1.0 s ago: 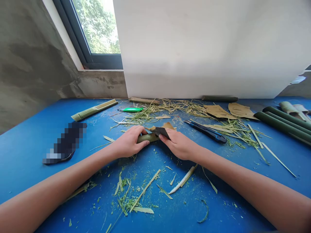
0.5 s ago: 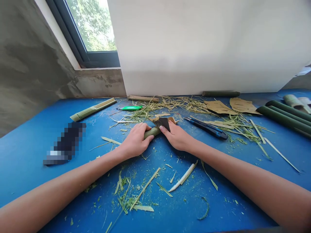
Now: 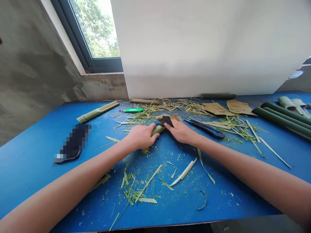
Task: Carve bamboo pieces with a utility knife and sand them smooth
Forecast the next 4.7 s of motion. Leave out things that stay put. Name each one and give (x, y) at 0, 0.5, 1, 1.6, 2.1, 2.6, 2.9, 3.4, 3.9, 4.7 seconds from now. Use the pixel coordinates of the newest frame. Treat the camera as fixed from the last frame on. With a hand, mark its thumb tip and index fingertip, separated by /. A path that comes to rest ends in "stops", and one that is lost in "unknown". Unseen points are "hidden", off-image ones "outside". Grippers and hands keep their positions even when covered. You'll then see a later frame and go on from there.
black and tan sandpaper piece: (167, 120) (169, 114) (171, 113) (167, 118) (174, 115) (165, 120) stops
left hand: (159, 134)/(153, 131) (161, 133)/(152, 135) (161, 133)/(151, 135) (161, 132)/(151, 135) (160, 132)/(151, 136) (160, 132)/(150, 135) (160, 132)/(150, 135) (161, 134)/(151, 136) (164, 137)/(152, 139) (160, 134)/(149, 137)
right hand: (165, 124)/(162, 125) (165, 121)/(163, 124) (166, 120)/(164, 123) (166, 121)/(165, 123) (169, 120)/(168, 123) (162, 125)/(160, 128) (163, 124)/(160, 127) (162, 125)/(159, 128) (161, 126)/(161, 130) (162, 125)/(159, 127)

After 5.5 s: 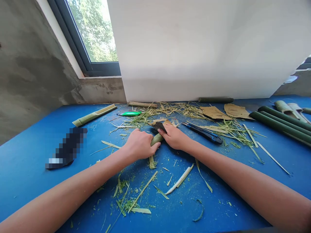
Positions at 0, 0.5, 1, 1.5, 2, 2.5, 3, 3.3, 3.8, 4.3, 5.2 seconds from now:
carved green bamboo piece: (156, 138) (152, 135) (151, 134) (152, 134) (156, 139) (153, 137) (150, 131) (151, 133) (154, 134) (157, 138) (154, 134)
right hand: (158, 130)/(159, 135) (158, 130)/(158, 135) (158, 130)/(156, 132) (158, 129)/(156, 131) (158, 130)/(158, 134) (158, 130)/(153, 130) (159, 128)/(153, 124) (159, 128)/(153, 126) (160, 127)/(154, 128) stops

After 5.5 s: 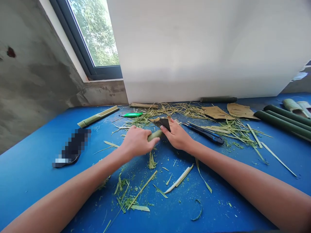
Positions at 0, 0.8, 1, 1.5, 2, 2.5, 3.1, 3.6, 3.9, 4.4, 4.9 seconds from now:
carved green bamboo piece: (155, 135) (156, 140) (154, 136) (153, 137) (152, 139) (151, 134) (149, 134) (151, 138) stops
black and tan sandpaper piece: (164, 123) (163, 126) (167, 123) (163, 126) (161, 131) (170, 120) (160, 128) (160, 127) (161, 128) (165, 128) (160, 127)
left hand: (158, 136)/(146, 141) (158, 139)/(146, 144) (156, 140)/(144, 146) (156, 141)/(144, 147) (155, 141)/(144, 147) (149, 136)/(139, 143) (152, 138)/(141, 142) (156, 141)/(148, 142) (156, 139)/(147, 143) stops
right hand: (161, 126)/(157, 127) (161, 129)/(159, 132) (163, 127)/(163, 132) (163, 128)/(162, 130) (162, 130)/(160, 132) (166, 127)/(168, 133) (157, 132)/(156, 136) (158, 132)/(152, 130) (160, 130)/(157, 132) (159, 130)/(156, 132) (158, 132)/(152, 129)

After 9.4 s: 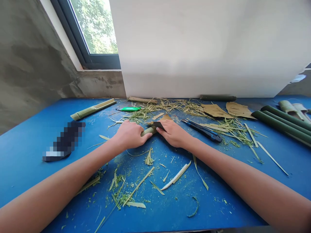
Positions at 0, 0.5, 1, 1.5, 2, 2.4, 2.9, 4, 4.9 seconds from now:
carved green bamboo piece: (148, 131) (151, 135) (152, 133) (150, 131) (150, 132) (150, 130) (150, 129) (153, 136) (152, 133)

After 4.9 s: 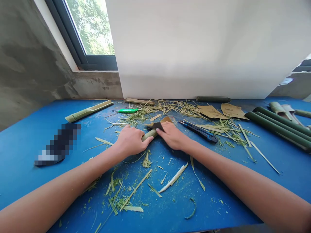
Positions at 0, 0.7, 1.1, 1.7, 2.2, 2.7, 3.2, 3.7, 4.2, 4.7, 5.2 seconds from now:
black and tan sandpaper piece: (158, 124) (162, 118) (162, 121) (160, 123) (163, 117) (159, 123) (158, 127) (165, 118) (156, 126) (157, 128) (166, 118)

